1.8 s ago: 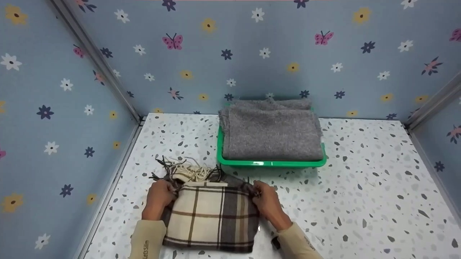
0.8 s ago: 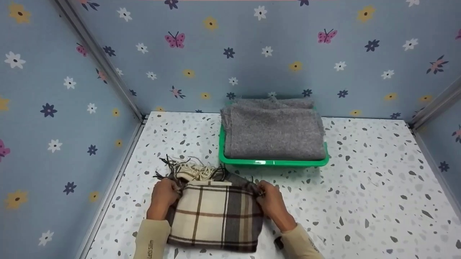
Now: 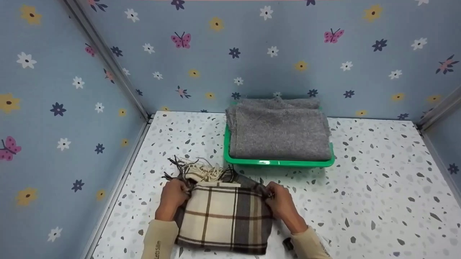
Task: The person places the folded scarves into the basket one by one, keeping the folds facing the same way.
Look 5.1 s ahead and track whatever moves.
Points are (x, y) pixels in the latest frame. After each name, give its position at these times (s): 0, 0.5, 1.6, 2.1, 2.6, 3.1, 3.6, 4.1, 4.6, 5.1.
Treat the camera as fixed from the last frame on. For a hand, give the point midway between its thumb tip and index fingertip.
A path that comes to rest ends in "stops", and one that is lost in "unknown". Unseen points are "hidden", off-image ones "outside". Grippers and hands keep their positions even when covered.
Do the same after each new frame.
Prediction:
brown and cream plaid scarf: (223, 213) (231, 215) (243, 215) (248, 215) (253, 214) (258, 214) (264, 214) (266, 214) (269, 213) (271, 213)
left hand: (179, 190) (186, 192) (199, 192) (204, 192) (208, 191) (214, 190) (219, 189) (222, 190) stops
right hand: (262, 193) (269, 195) (281, 196) (287, 195) (292, 195) (298, 195) (302, 194) (305, 193) (307, 194) (309, 194)

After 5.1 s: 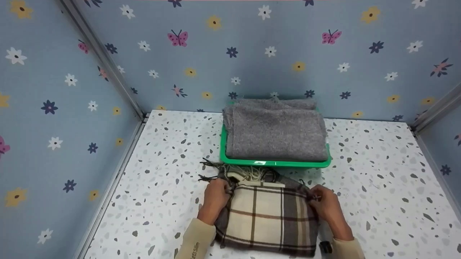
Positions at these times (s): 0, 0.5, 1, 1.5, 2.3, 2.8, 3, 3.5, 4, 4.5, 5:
brown and cream plaid scarf: (267, 214) (269, 214) (270, 213) (272, 212) (275, 212) (274, 213) (274, 213) (274, 213) (274, 214) (277, 216) (280, 214)
left hand: (221, 189) (223, 189) (223, 188) (226, 189) (230, 189) (231, 190) (232, 188) (232, 183) (231, 183) (233, 186) (237, 190)
right hand: (305, 194) (307, 195) (308, 195) (310, 195) (313, 195) (314, 195) (313, 193) (310, 190) (312, 190) (320, 195) (326, 198)

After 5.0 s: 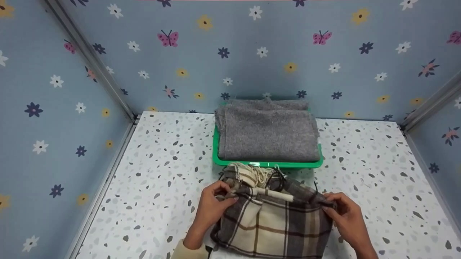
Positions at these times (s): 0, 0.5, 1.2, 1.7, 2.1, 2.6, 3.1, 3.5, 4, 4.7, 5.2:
brown and cream plaid scarf: (272, 215) (279, 205) (281, 190) (281, 176) (281, 167) (281, 155) (280, 148) (280, 139) (279, 132) (278, 126) (275, 126)
left hand: (230, 192) (232, 189) (230, 173) (231, 161) (229, 151) (227, 139) (225, 132) (224, 123) (224, 115) (221, 110) (220, 109)
right hand: (318, 199) (332, 198) (335, 180) (336, 164) (335, 154) (335, 141) (334, 132) (334, 123) (333, 116) (331, 108) (324, 103)

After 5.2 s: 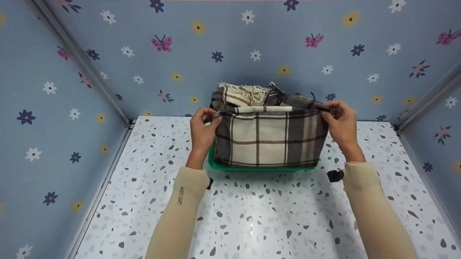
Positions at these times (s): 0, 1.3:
left hand: (214, 112) (226, 142)
right hand: (317, 105) (290, 137)

